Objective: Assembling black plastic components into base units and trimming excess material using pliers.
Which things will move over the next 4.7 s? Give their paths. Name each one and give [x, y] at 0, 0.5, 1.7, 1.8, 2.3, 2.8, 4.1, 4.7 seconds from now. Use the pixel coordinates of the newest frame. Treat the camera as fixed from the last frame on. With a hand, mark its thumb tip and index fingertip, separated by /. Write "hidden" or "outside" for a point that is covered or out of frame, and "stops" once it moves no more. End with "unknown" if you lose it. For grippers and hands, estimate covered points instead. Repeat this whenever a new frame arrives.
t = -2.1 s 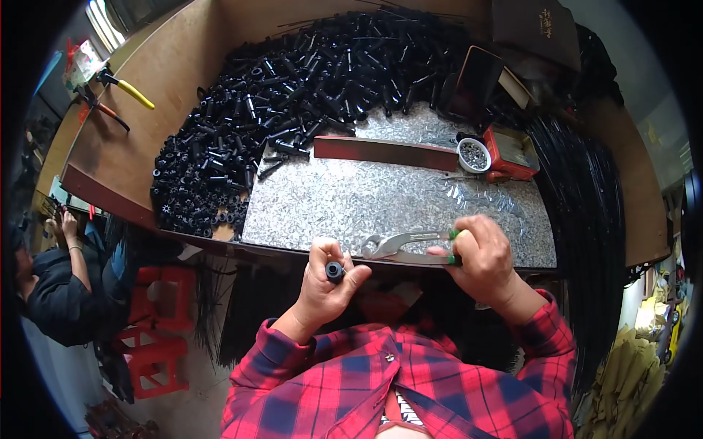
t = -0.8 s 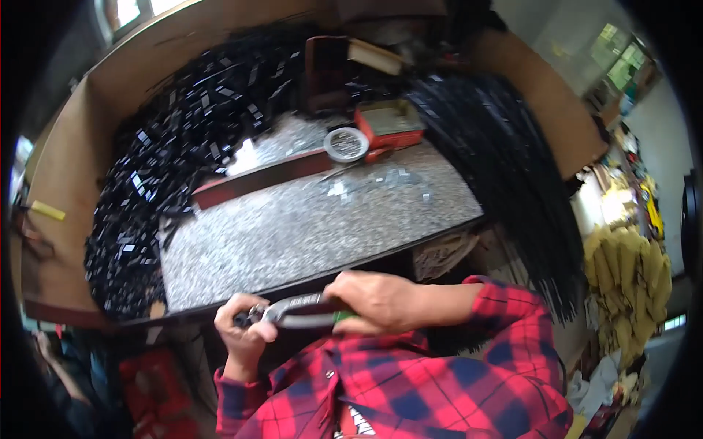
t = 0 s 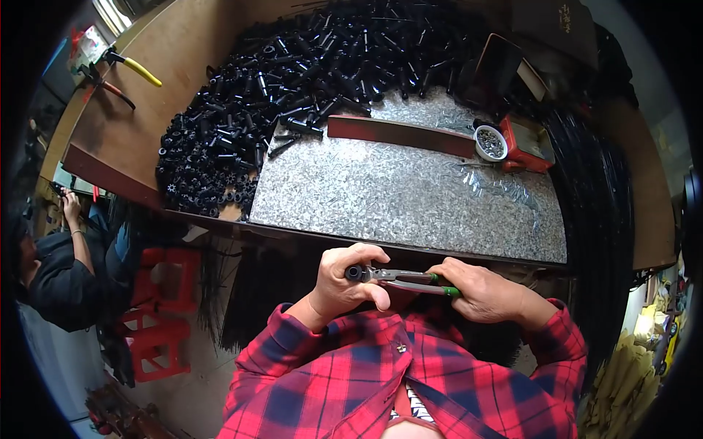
green-handled pliers: [409, 281] [408, 273] [444, 119] [437, 115] [407, 243] [410, 253] [386, 269] [396, 268]
black plastic hub assembly: [355, 273] [345, 267] [341, 270] [339, 270] [368, 267] [369, 267] [324, 262] [338, 264]
left hand: [387, 316]/[383, 259] [388, 295]/[378, 249] [371, 296]/[352, 227] [372, 290]/[347, 225] [415, 294]/[375, 222] [415, 293]/[377, 222] [381, 286]/[339, 226] [392, 282]/[354, 230]
right hand: [452, 297]/[432, 273] [423, 295]/[434, 278] [481, 140]/[481, 140] [473, 138]/[475, 139] [390, 268]/[389, 260] [386, 275]/[386, 259] [422, 281]/[399, 249] [436, 270]/[412, 245]

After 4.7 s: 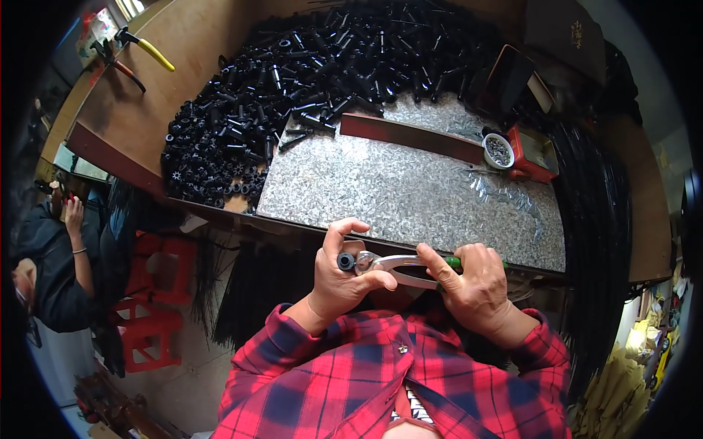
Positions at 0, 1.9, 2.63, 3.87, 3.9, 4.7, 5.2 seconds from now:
green-handled pliers: [402, 268] [487, 216] stops
bunch of thin black ribs: hidden hidden hidden [667, 169] [660, 160] [503, 88] [490, 83]
single thin black rib: hidden hidden hidden hidden hidden [336, 55] [180, 144]
right hand: [442, 272]/[421, 246] [624, 251]/[630, 244] [624, 254]/[629, 257] [670, 174]/[670, 191] [665, 175]/[665, 192] [547, 150]/[562, 164] [535, 143]/[550, 148]

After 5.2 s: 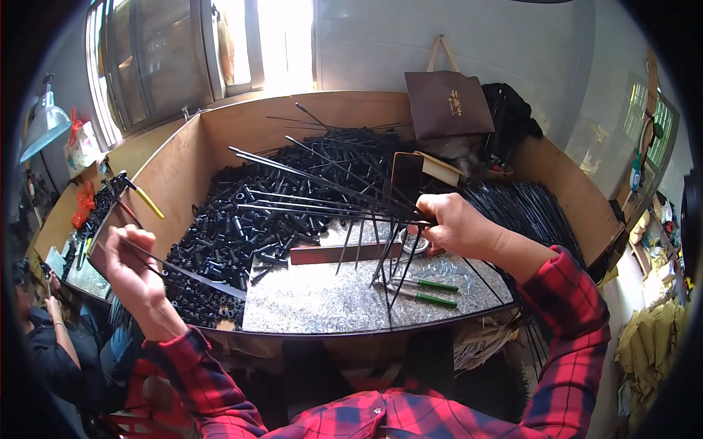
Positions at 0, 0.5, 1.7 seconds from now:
bunch of thin black ribs: [368, 203] [339, 215] [350, 214]
single thin black rib: [192, 274] [338, 246] hidden
left hand: [117, 228]/[130, 231] [333, 241]/[325, 240] [373, 226]/[389, 222]
right hand: [409, 228]/[424, 225] [374, 250]/[382, 251] [387, 211]/[392, 207]

